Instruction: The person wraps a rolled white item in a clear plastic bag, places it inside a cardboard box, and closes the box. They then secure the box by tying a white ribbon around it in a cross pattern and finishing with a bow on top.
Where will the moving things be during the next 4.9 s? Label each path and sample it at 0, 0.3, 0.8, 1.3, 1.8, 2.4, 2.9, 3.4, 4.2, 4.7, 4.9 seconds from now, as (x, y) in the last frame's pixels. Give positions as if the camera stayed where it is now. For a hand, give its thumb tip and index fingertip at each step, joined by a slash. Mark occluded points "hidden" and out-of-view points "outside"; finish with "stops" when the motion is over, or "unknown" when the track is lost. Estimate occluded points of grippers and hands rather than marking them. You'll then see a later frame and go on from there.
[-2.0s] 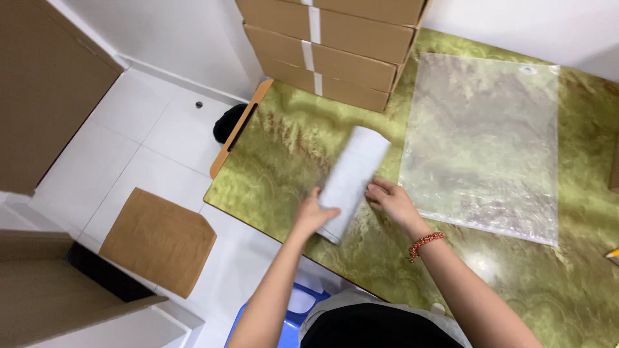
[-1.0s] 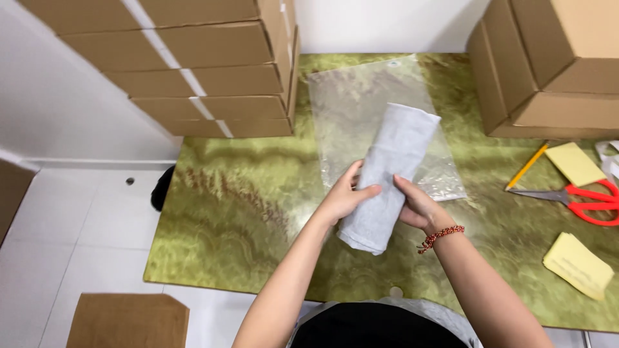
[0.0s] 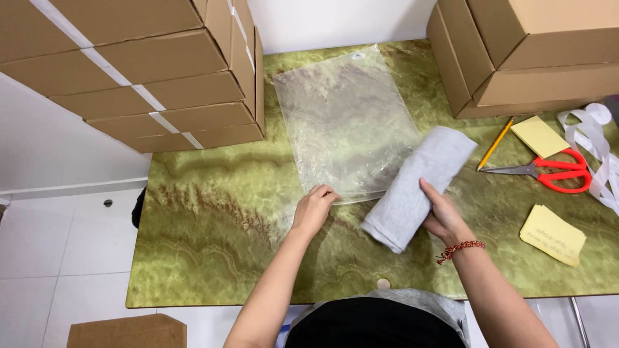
rolled light gray cloth: (419, 189) (395, 212) (399, 211) (387, 172) (375, 158) (374, 149) (378, 148) (377, 146) (377, 144) (358, 154) (351, 155)
clear plastic zip bag: (346, 124) (351, 117) (350, 112) (344, 122) (339, 111) (340, 105) (348, 105) (350, 104) (350, 105) (341, 127) (340, 123)
left hand: (331, 203)/(337, 201) (334, 187)/(341, 168) (337, 189)/(348, 163) (339, 203)/(352, 189) (323, 190)/(308, 176) (318, 172)/(313, 168) (323, 176)/(318, 173) (329, 177)/(317, 184) (327, 181)/(330, 184) (312, 208)/(312, 213) (295, 201)/(295, 203)
right hand: (418, 176)/(413, 179) (389, 202)/(389, 197) (389, 195)/(389, 200) (384, 150)/(380, 161) (377, 142)/(368, 153) (363, 149)/(358, 153) (365, 146)/(361, 152) (363, 145)/(358, 150) (362, 146)/(355, 151) (345, 177)/(354, 184) (370, 181)/(368, 167)

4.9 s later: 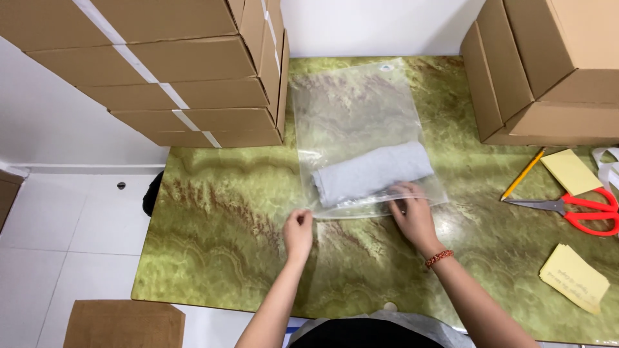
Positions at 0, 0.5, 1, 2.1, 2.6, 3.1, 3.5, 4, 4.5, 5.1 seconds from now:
rolled light gray cloth: (372, 174) (377, 174) (402, 182) (399, 101) (402, 84) (403, 99) (403, 99) (398, 121) (395, 126) (402, 123)
clear plastic zip bag: (364, 138) (373, 140) (404, 147) (401, 134) (407, 134) (405, 152) (404, 163) (401, 182) (401, 171) (404, 164)
left hand: (309, 213)/(309, 214) (364, 234)/(362, 210) (377, 233)/(383, 220) (352, 192)/(366, 157) (359, 193)/(398, 170) (335, 219)/(368, 198) (339, 232)/(363, 215) (360, 266)/(364, 241) (390, 147)/(388, 103) (390, 141)/(385, 103)
right hand: (389, 202)/(389, 187) (370, 221)/(365, 197) (386, 224)/(382, 204) (422, 139)/(402, 112) (384, 120)/(385, 104) (379, 211)/(381, 185) (367, 243)/(360, 232) (391, 180)/(396, 158) (406, 123)/(407, 107) (437, 118)/(449, 100)

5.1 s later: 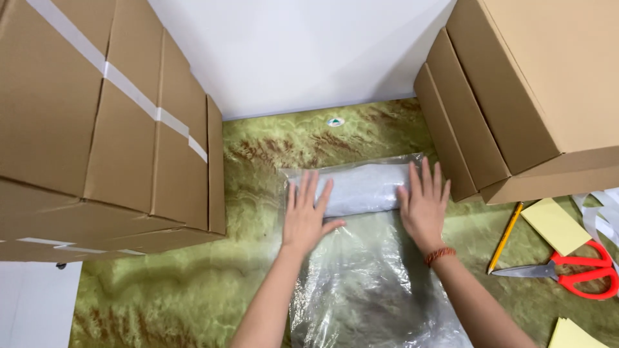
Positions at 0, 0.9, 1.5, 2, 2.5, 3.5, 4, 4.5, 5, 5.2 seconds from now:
rolled light gray cloth: (360, 189) (354, 191) (354, 191) (354, 191) (354, 191) (354, 191) (354, 191) (354, 213) (354, 226) (354, 226)
clear plastic zip bag: (368, 253) (365, 274) (366, 278) (370, 284) (375, 311) (379, 321) (377, 318) (354, 294) (360, 301) (360, 289)
left hand: (347, 226)/(334, 181) (346, 263)/(338, 235) (333, 311)/(318, 281) outside/(290, 345) outside outside outside outside outside (275, 315)/(263, 296)
right hand: (397, 188)/(407, 166) (360, 259)/(358, 233) (362, 303)/(358, 275) outside outside outside outside outside (443, 322)/(443, 312) (436, 297)/(446, 283)

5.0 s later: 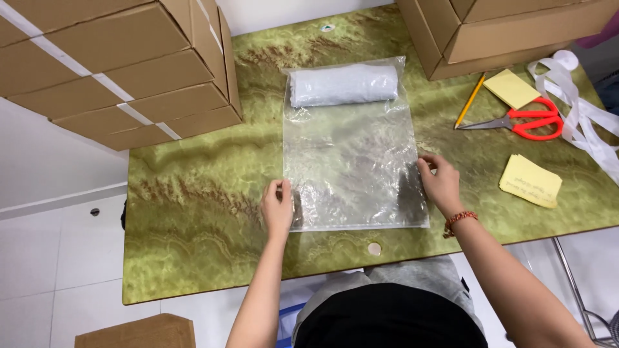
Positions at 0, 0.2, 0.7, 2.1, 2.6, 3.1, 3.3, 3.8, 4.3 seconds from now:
rolled light gray cloth: (343, 85) (343, 85) (344, 77) (350, 122) (350, 120) (347, 119) (347, 122) (350, 125) (352, 128)
left hand: (287, 183)/(287, 186) (285, 165)/(274, 157) (294, 135)/(294, 140) (293, 185)/(290, 188) (299, 150)/(295, 143) (341, 131)/(330, 113) (341, 132)/(331, 115) stops
right hand: (418, 160)/(419, 156) (414, 148)/(423, 140) (412, 134)/(413, 140) (418, 164)/(421, 169) (412, 128)/(413, 124) (362, 116)/(365, 106) (358, 118)/(365, 108) (371, 123)/(374, 110) (373, 115)/(381, 109)

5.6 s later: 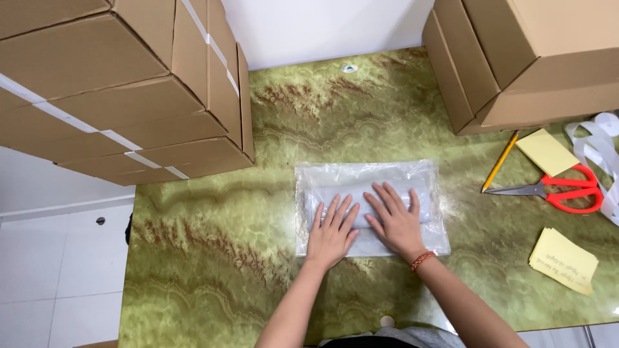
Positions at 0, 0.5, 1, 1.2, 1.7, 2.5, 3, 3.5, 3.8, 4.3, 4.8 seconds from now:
clear plastic zip bag: (369, 210) (367, 211) (366, 208) (369, 206) (362, 209) (371, 227) stops
brown cardboard mailer box: (556, 37) (556, 37) (556, 37) (556, 37) (556, 37) (556, 37) outside outside (530, 19) (379, 104) (381, 141)
left hand: (360, 230)/(359, 204) (341, 200)/(334, 184) (337, 200)/(328, 184) (343, 196)/(333, 178) (330, 190)/(304, 179) (363, 176)/(369, 171) (348, 169)/(359, 165) (335, 172)/(345, 165) (353, 180)/(333, 152) (304, 191)/(290, 175) (301, 193)/(293, 185)
right hand: (365, 214)/(365, 193) (404, 189)/(409, 174) (402, 185)/(401, 179) (378, 192)/(379, 182) (393, 181)/(397, 167) (526, 100)/(521, 93) (583, 50)/(548, 78) (555, 51)/(540, 77) (429, 142)/(428, 144) (379, 190)/(383, 188) (419, 192)/(409, 201)

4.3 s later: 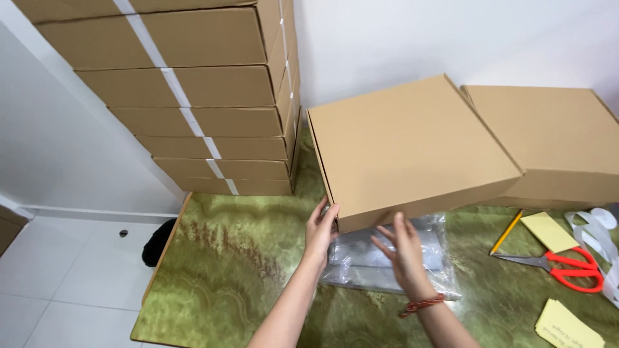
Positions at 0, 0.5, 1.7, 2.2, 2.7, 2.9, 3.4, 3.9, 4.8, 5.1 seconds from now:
rolled light gray cloth: (379, 249) (379, 249) (379, 249) (379, 249) (386, 251) (386, 251) (383, 252) (397, 308) (402, 329) (406, 332)
clear plastic zip bag: (384, 258) (384, 258) (384, 258) (384, 258) (389, 255) (390, 253) (386, 252) (400, 307) (404, 327) (408, 329)
brown cardboard mailer box: (406, 153) (404, 188) (396, 187) (402, 181) (408, 175) (410, 176) (413, 168) (402, 189) (395, 203) (395, 203)
left hand: (341, 203)/(329, 196) (335, 212)/(326, 209) (331, 217)/(325, 211) (343, 222)/(318, 199) (341, 219)/(318, 190) (341, 216)/(321, 187) (340, 205)/(323, 177) (337, 236)/(323, 214) (341, 293)/(333, 292) (346, 292)/(342, 293)
right hand: (401, 210)/(403, 220) (433, 232)/(424, 245) (394, 87)/(404, 78) (560, 205)/(553, 198) (392, 249)/(391, 239) (369, 235)/(373, 224) (377, 220)/(386, 220) (393, 275)/(396, 257) (471, 315)/(471, 320) (478, 323)/(476, 322)

